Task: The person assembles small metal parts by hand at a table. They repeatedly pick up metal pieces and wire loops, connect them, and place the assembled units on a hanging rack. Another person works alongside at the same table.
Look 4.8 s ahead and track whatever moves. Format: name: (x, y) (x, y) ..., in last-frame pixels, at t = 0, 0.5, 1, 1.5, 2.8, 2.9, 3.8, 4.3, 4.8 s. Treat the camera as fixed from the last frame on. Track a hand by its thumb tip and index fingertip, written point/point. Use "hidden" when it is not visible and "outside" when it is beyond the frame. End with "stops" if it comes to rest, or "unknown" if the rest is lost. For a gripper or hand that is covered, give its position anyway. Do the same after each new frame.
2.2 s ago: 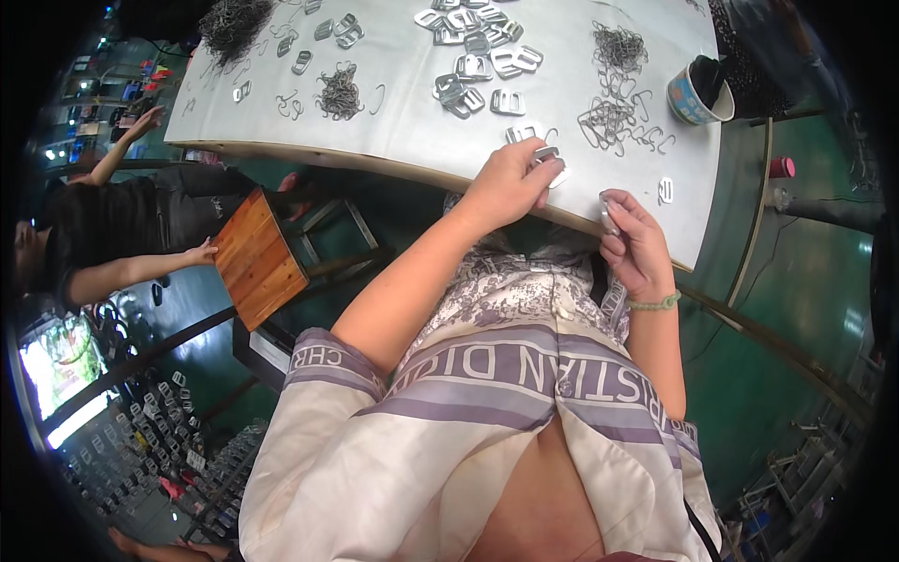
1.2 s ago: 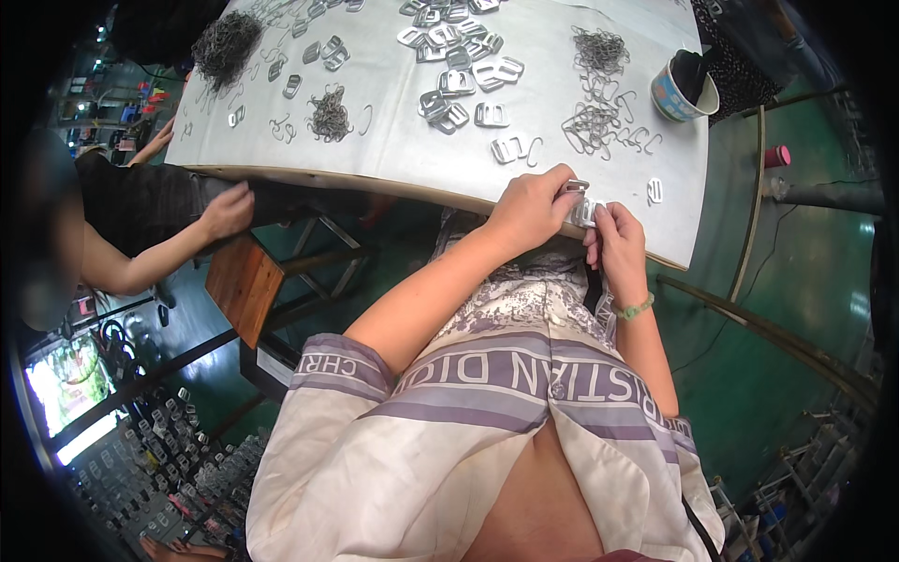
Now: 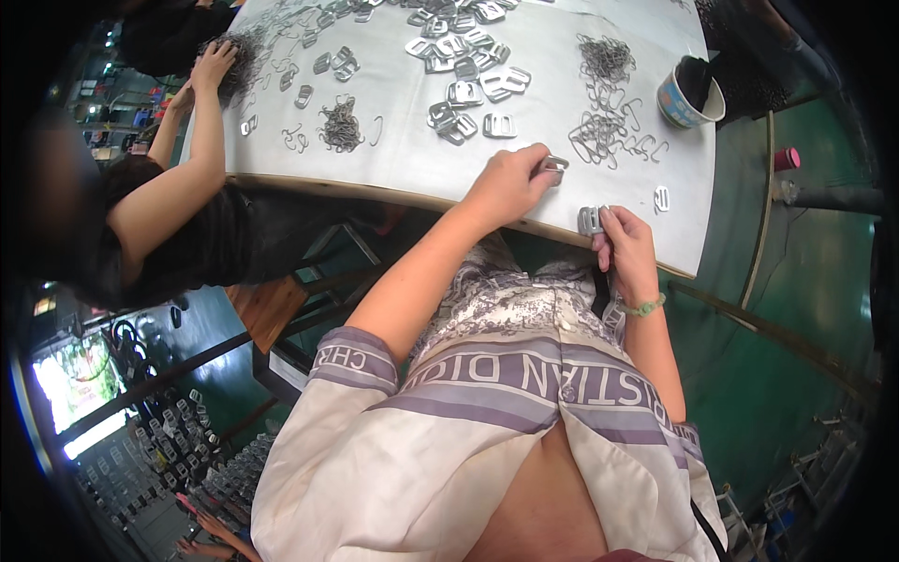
metal buckle chain: (590, 221) (577, 228) (578, 229) (575, 230) (589, 201) (588, 205) (556, 177) (586, 172) (597, 201)
silver slotted buckle: (553, 166) (560, 205) (561, 208) (562, 212) hidden hidden (247, 123) stops
left hand: (553, 176)/(541, 173) (572, 213)/(563, 222) (576, 218)/(559, 230) (574, 222)/(558, 236) (575, 170)/(548, 166) (574, 170)/(546, 161) (236, 122)/(223, 127) (538, 163)/(532, 151) (543, 152)/(543, 151)
right hand: (603, 208)/(596, 222) (590, 219)/(590, 236) (587, 220)/(585, 237) (583, 221)/(584, 238) (595, 209)/(589, 223) (596, 209)/(591, 223) (582, 203)/(584, 196) (577, 183)/(589, 164) (614, 208)/(609, 209)

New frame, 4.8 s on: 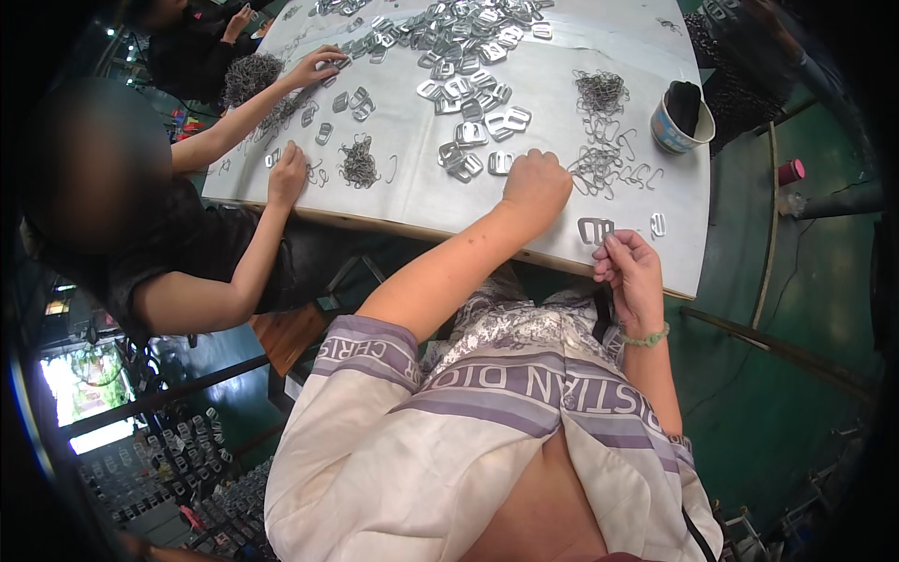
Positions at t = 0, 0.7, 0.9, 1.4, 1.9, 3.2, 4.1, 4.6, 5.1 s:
metal buckle chain: (596, 230) (563, 243) (550, 245) (503, 244) (559, 212) (634, 225) (585, 221) (559, 231) (503, 224)
silver slotted buckle: (520, 195) (520, 195) (520, 195) (518, 195) (558, 196) hidden hidden hidden hidden
silver slotted buckle: (501, 164) (501, 164) (501, 164) (501, 164) (501, 164) hidden hidden hidden (521, 188)
wire hook: (545, 205) (548, 228) (535, 220) (496, 215) hidden hidden hidden hidden hidden
left hand: (545, 186)/(545, 185) (546, 239)/(543, 234) (535, 233)/(533, 228) (491, 230)/(489, 226) (548, 222)/(542, 212) (562, 160)/(558, 157) (569, 218)/(563, 207) (546, 212)/(543, 205) (487, 213)/(488, 204)
right hand: (611, 236)/(607, 238) (570, 249)/(570, 248) (558, 252)/(556, 253) (524, 201)/(525, 182) (575, 207)/(574, 202) (642, 237)/(646, 229) (593, 230)/(594, 221) (569, 233)/(570, 222) (522, 197)/(527, 176)

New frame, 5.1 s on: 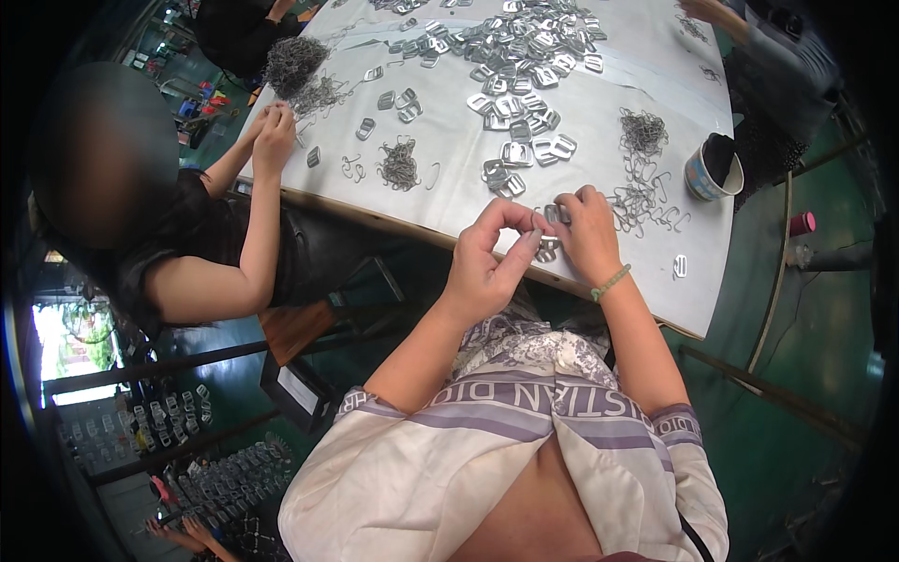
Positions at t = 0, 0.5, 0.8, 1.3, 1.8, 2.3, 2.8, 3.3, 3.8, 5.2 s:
metal buckle chain: (546, 249) (583, 252) (586, 250) (601, 243) (599, 309) (585, 322) (586, 313) (581, 309) (565, 316) (577, 298)
silver slotted buckle: (556, 214) (593, 214) (591, 221) (604, 235) hidden hidden hidden hidden hidden hidden
small bunch of silver buckles: (503, 178) (503, 178) (503, 178) (503, 178) (553, 195) (539, 202) stops
left hand: (534, 236)/(535, 228) (578, 249)/(575, 243) (581, 250)/(578, 244) (586, 263)/(585, 253) (560, 202)/(558, 182) (599, 199)/(599, 197) (577, 293)/(578, 285) (566, 320)/(568, 311) (552, 312)/(561, 302) (569, 238)/(570, 232)
right hand: (556, 222)/(564, 203) (593, 226)/(602, 219) (594, 239)/(606, 223) (621, 235)/(622, 235) (610, 328)/(613, 316) (596, 343)/(599, 334) (589, 329)/(593, 319) (585, 324)/(588, 315) (589, 264)/(591, 248) (586, 309)/(588, 303)

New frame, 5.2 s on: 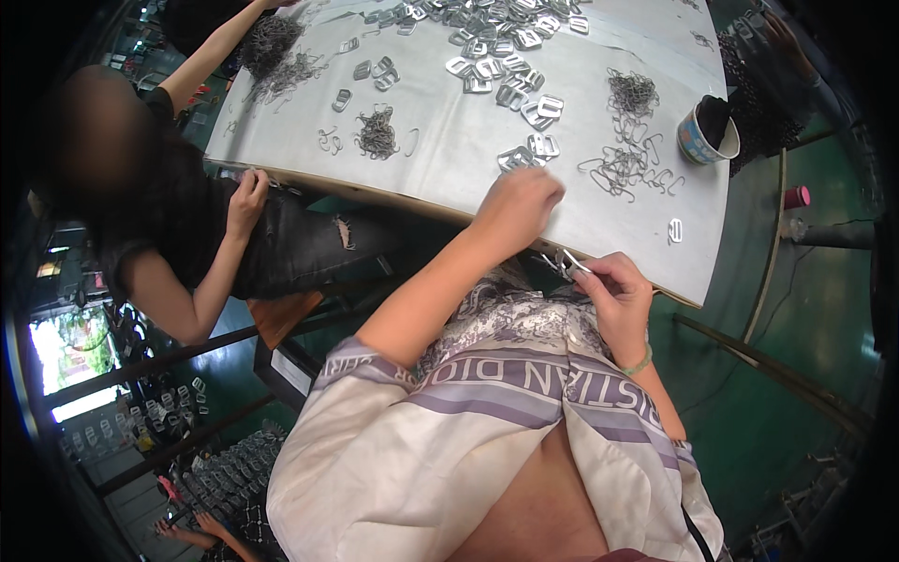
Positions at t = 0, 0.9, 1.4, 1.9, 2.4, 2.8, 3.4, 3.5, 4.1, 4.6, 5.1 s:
metal buckle chain: (567, 264) (568, 271) (564, 277) (552, 277) (571, 250) (579, 251) (586, 263) (587, 264) (591, 264) (582, 266) (561, 268)
silver slotted buckle: (542, 146) (542, 146) (542, 146) (516, 152) (576, 228) (582, 242) hidden hidden hidden hidden hidden
left hand: (558, 201)/(558, 195) (563, 247)/(559, 241) (551, 273)/(558, 265) (541, 274)/(549, 268) (559, 261)/(561, 254) (565, 271)/(564, 264) (578, 192)/(583, 188) (585, 191)/(589, 186) (582, 243)/(583, 240) (567, 257)/(575, 250) (550, 262)/(557, 257)
right hand: (578, 275)/(580, 269) (574, 283)/(577, 274) (584, 258)/(586, 253) (517, 168)/(528, 160) (589, 237)/(584, 235) (590, 258)/(588, 250) (601, 274)/(601, 266) (600, 276)/(601, 269) (602, 271)/(602, 264) (601, 256)/(598, 247) (550, 155)/(557, 138)

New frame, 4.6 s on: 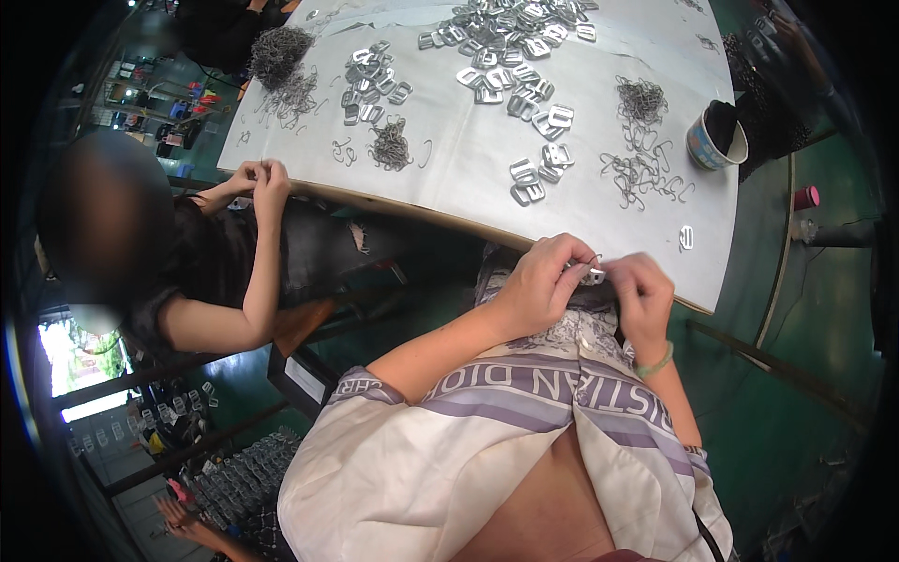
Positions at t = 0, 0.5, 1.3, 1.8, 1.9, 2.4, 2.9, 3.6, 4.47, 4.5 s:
metal buckle chain: (594, 275) (574, 277) (597, 263) (592, 279) (591, 279) (590, 280) (588, 273) (592, 269) (585, 286) (585, 286)
silver slotted buckle: (558, 156) (559, 158) (599, 260) hidden hidden hidden hidden hidden hidden hidden
left hand: (580, 267)/(586, 260) (563, 271)/(569, 267) (576, 272)/(577, 268) (593, 165)/(592, 166) (590, 164)/(589, 166) (594, 169)/(592, 165) (573, 188)/(571, 184) (582, 207)/(581, 206) (573, 281)/(580, 272) (572, 282)/(579, 274)
right hand: (613, 265)/(609, 256) (561, 164)/(567, 147) (609, 275)/(608, 268) (606, 293)/(606, 287) (603, 293)/(604, 287) (601, 294)/(603, 287) (600, 286)/(599, 279) (606, 278)/(603, 273) (591, 234)/(595, 216) (582, 219)/(586, 202)

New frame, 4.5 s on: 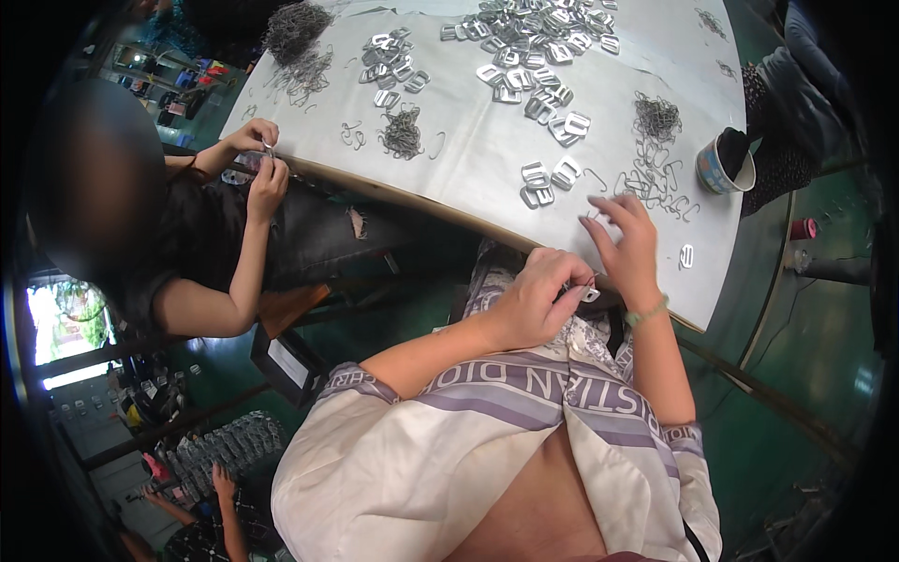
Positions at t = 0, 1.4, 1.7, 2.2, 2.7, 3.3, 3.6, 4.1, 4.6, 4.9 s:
metal buckle chain: (589, 294) (591, 284) (592, 285) (596, 281) (581, 284) (569, 284) (574, 270) (597, 261) (598, 273) (599, 273)
silver slotted buckle: (566, 173) (594, 281) hidden hidden hidden hidden hidden hidden hidden hidden
silver slotted buckle: (535, 176) (535, 176) (535, 176) (535, 176) (535, 176) (563, 164) (602, 219) (601, 257) hidden hidden
left hand: (576, 289)/(584, 281) (597, 223)/(596, 219) (601, 219)/(602, 214) (583, 282)/(581, 274) (568, 277)/(574, 268) (557, 276)/(562, 268) (564, 264)/(568, 256) (574, 263)/(576, 257) (593, 185)/(591, 183) (597, 211)/(596, 206)
right hand: (589, 228)/(595, 211) (608, 295)/(610, 289) (608, 298)/(609, 292) (600, 288)/(601, 283) (597, 277)/(596, 270) (555, 173)/(563, 161) (601, 234)/(592, 222) (607, 274)/(605, 266) (614, 288)/(614, 282) (611, 286)/(612, 280)

